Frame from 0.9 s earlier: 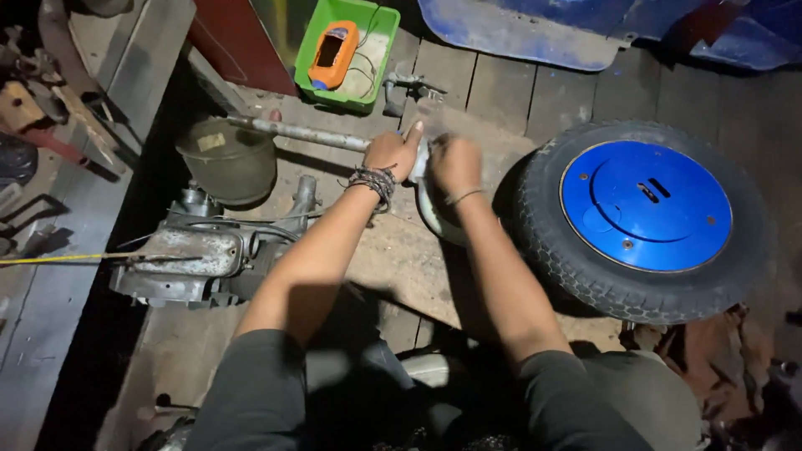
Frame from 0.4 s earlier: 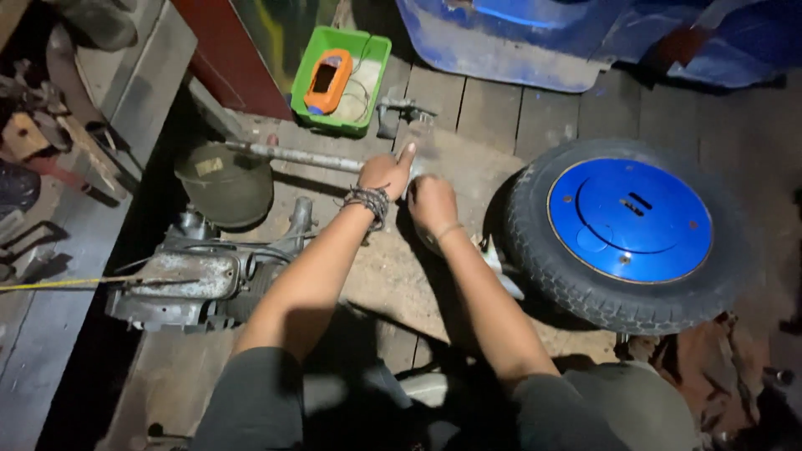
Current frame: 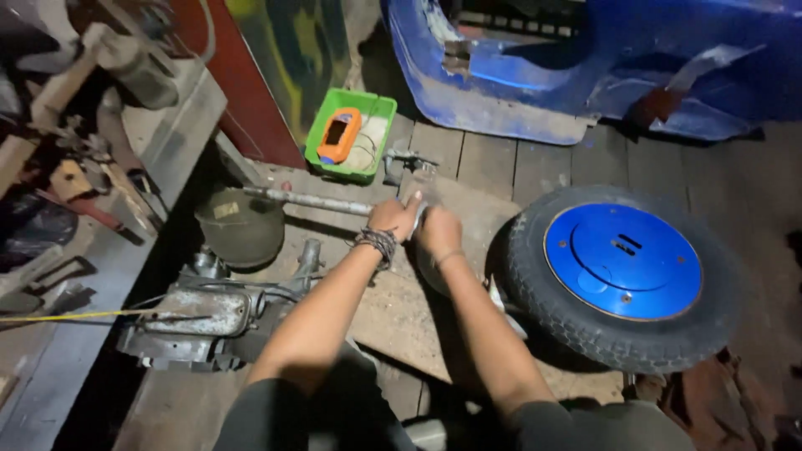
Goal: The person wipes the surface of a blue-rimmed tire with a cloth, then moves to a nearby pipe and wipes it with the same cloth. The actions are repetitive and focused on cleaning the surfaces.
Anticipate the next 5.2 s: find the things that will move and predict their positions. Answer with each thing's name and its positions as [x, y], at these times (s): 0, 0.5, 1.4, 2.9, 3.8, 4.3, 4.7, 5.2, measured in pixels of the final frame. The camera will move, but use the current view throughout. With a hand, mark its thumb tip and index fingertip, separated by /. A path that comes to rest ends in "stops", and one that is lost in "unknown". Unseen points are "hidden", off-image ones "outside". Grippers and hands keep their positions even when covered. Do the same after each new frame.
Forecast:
small dark cloth: [427, 209] [420, 224] [439, 207] [455, 221] [445, 222] [453, 218] [437, 224] [441, 214]
left hand: [418, 191]/[406, 230] [419, 191]/[406, 221] [422, 190]/[410, 226] [419, 189]/[405, 222] [423, 196]/[403, 228] [432, 209]/[404, 229] stops
right hand: [420, 223]/[426, 222] [415, 236]/[418, 234] [432, 206]/[435, 205] [447, 218]/[444, 219] [438, 222]/[440, 220] [452, 215]/[450, 214] [435, 226]/[436, 223] [442, 215]/[440, 212]

